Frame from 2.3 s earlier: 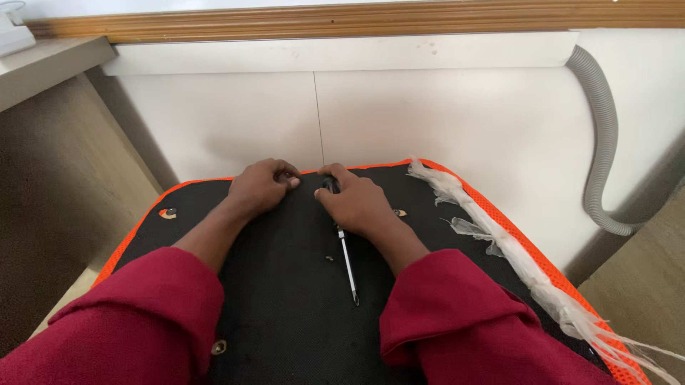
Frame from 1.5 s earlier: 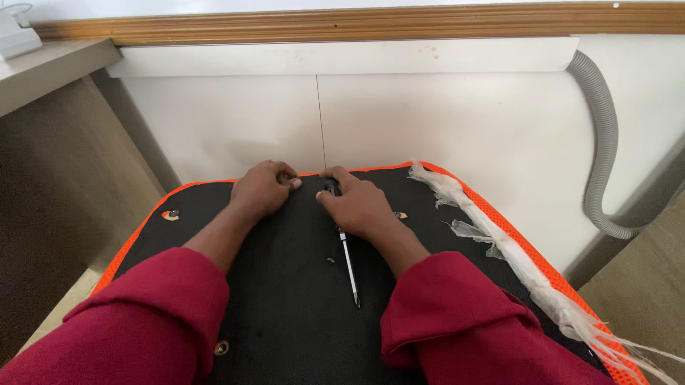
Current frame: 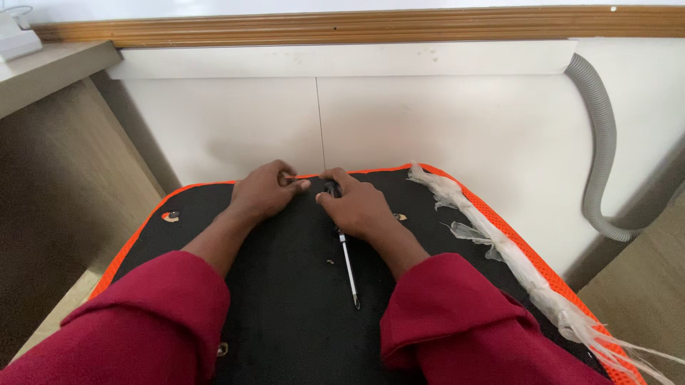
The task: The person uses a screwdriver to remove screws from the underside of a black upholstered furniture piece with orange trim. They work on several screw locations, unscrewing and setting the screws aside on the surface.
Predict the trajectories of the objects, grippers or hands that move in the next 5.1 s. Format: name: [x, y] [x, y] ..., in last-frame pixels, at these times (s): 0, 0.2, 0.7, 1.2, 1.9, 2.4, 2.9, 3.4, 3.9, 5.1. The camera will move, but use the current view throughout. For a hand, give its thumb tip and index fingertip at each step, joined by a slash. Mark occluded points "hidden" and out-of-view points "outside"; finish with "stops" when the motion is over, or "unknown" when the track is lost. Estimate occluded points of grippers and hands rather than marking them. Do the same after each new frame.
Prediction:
black-handled screwdriver: [342, 237] [342, 239] [344, 238] [343, 239] [342, 238] [342, 237] [340, 216] [383, 136] [354, 147] [340, 157]
black seat with orange trim: [322, 290] [322, 290] [322, 290] [322, 290] [322, 290] [322, 291] [312, 290] [289, 261] [269, 269] [269, 269]
small dark screw: [286, 179] [286, 179] [286, 182] hidden hidden hidden hidden hidden hidden [304, 186]
left hand: [305, 184]/[290, 176] [302, 184]/[288, 182] [302, 183]/[293, 177] [303, 183]/[291, 181] [303, 177]/[291, 182] [302, 172]/[287, 179] [283, 178]/[273, 187] [255, 171]/[247, 181] [299, 181]/[297, 183] [319, 190]/[313, 189]
right hand: [318, 199]/[325, 176] [320, 199]/[327, 178] [319, 198]/[327, 178] [319, 198]/[327, 177] [321, 199]/[327, 177] [320, 196]/[329, 175] [341, 173]/[343, 168] [409, 117]/[419, 117] [362, 123]/[376, 105] [339, 153]/[365, 116]

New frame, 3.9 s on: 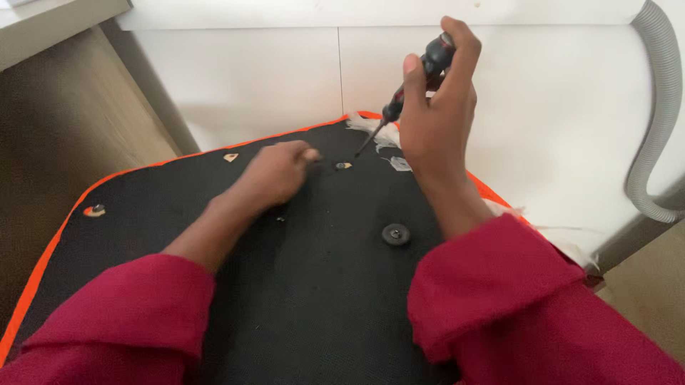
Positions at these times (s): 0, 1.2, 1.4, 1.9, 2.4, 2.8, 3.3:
black-handled screwdriver: [400, 101] [386, 115] [362, 101] [356, 92] [366, 91] [342, 86] [334, 90]
left hand: [312, 154]/[310, 156] [341, 167]/[332, 164] stops
right hand: [417, 60]/[445, 26] [383, 108]/[440, 34] [355, 91]/[386, 13] [346, 79]/[369, 1] [369, 79]/[394, 6] [346, 76]/outside [327, 73]/[332, 1]

